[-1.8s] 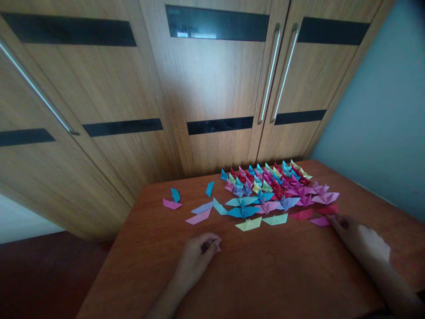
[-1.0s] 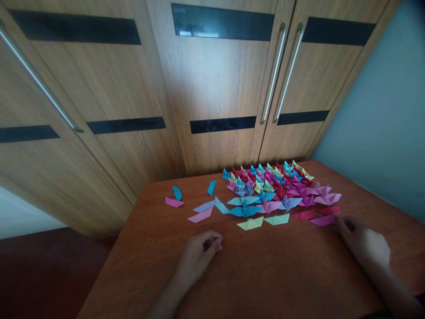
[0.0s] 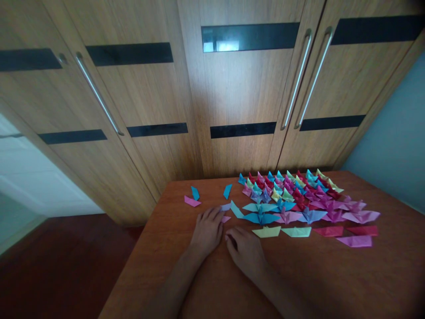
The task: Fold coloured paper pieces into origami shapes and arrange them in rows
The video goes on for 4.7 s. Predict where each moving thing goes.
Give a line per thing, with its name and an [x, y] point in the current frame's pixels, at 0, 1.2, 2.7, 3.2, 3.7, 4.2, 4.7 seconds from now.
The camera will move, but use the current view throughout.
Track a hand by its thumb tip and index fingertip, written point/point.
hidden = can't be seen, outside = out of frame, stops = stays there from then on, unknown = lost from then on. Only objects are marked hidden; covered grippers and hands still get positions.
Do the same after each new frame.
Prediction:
light pink paper boat: [225, 219] [217, 216] [233, 225] [233, 224] [303, 235] [323, 247] [322, 243]
left hand: [220, 223]/[226, 213] [212, 221]/[215, 211] [229, 230]/[229, 234] [230, 230]/[230, 238] stops
right hand: [231, 237]/[228, 241] [233, 235]/[230, 242] [233, 227]/[230, 227] [237, 223]/[235, 228] [313, 240]/[313, 241] [335, 251]/[344, 266] [333, 246]/[340, 256]

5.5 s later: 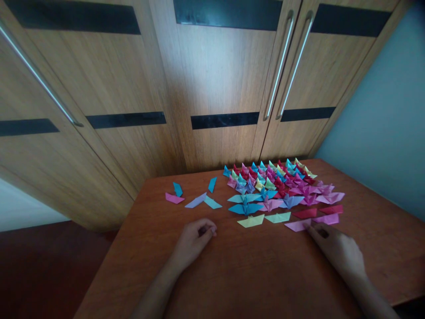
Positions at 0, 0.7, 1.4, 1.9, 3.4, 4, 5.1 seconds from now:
magenta paper boat: [174, 198] [174, 198] [179, 202] [194, 202] [251, 220] [271, 234] [267, 230]
left hand: [214, 228]/[216, 235] [193, 215]/[195, 213] [179, 204]/[177, 199] [191, 204]/[191, 201] [203, 208]/[213, 216] [204, 210]/[209, 216] [209, 215]/[213, 219]
right hand: [309, 227]/[313, 234] [209, 234]/[213, 237] [214, 240]/[210, 241] [217, 233]/[214, 232] [259, 219]/[261, 234] [281, 236]/[287, 246] [273, 231]/[277, 231]

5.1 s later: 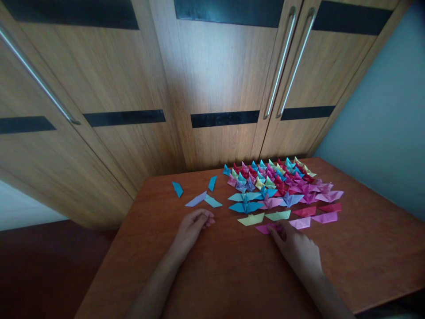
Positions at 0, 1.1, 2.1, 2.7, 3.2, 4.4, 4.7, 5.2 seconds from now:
lavender paper boat: [196, 200] [196, 200] [199, 198] [197, 208] [222, 217] [225, 223] [241, 236] [260, 241]
left hand: [209, 214]/[214, 218] [210, 214]/[214, 218] [198, 206]/[198, 199] [194, 212]/[198, 207] [218, 224]/[218, 228] [216, 222]/[224, 223] [208, 216]/[216, 214] [205, 215]/[213, 214]
right hand: [273, 229]/[277, 229] [271, 230]/[270, 223] [221, 241]/[214, 237] [222, 242]/[214, 239] [225, 227]/[224, 222] [236, 219]/[236, 232] [252, 234]/[254, 248] [278, 240]/[283, 248]

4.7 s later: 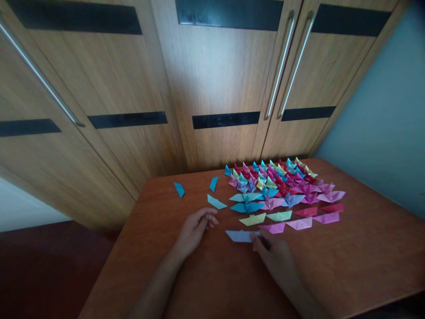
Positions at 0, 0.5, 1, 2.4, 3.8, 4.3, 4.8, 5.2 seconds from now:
lavender paper boat: [242, 236] [262, 242] [257, 243] [268, 242] [279, 249] stops
light turquoise paper boat: [216, 203] [216, 203] [216, 203] [216, 203] [217, 205] [215, 217] [246, 246] [244, 254]
left hand: [210, 216]/[218, 215] [207, 215]/[215, 214] [206, 216]/[215, 216] [257, 268]/[264, 255] [214, 210]/[215, 204] [214, 223]/[215, 224] [240, 253]/[243, 262] [238, 252]/[242, 263]
right hand: [253, 234]/[256, 248] [279, 240]/[285, 248] [263, 246]/[260, 236] [290, 240]/[283, 231] [235, 271]/[227, 278] [241, 255]/[233, 253] [243, 251]/[245, 255] [247, 250]/[245, 262]

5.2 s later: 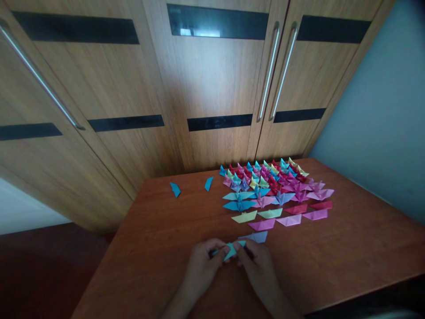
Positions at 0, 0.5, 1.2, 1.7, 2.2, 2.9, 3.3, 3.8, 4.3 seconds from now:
light turquoise paper boat: [232, 248] [237, 246] [285, 239] [282, 236] stops
blue paper boat: [175, 190] [175, 190] [175, 190] [175, 190] [175, 190] [175, 190] [179, 191] [189, 203] [190, 206]
left hand: [228, 246]/[231, 257] [227, 246]/[232, 249] [296, 289]/[298, 267] [315, 302]/[295, 256] [311, 300]/[295, 257] [185, 201]/[181, 191] [183, 195]/[182, 191] [192, 207]/[193, 199] [187, 208]/[190, 205]
right hand: [236, 245]/[234, 257] [245, 241]/[241, 245] [295, 237]/[298, 231] [293, 233]/[295, 227] [295, 231]/[298, 224] [245, 247]/[238, 238] [230, 266]/[221, 266] stops

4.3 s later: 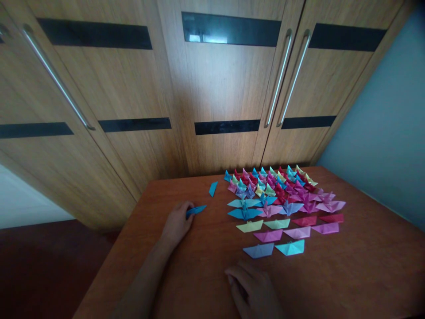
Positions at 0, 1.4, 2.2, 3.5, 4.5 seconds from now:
blue paper boat: [195, 211] [243, 245] [327, 244] [320, 243] [321, 242]
left hand: [192, 213]/[195, 209] [235, 246]/[241, 251] [212, 224]/[216, 227] [215, 229]/[219, 231] [209, 210]/[211, 202]
right hand: [234, 279]/[224, 278] [250, 245]/[241, 244] [336, 240]/[341, 231] [325, 238]/[337, 233] [233, 251]/[224, 247]

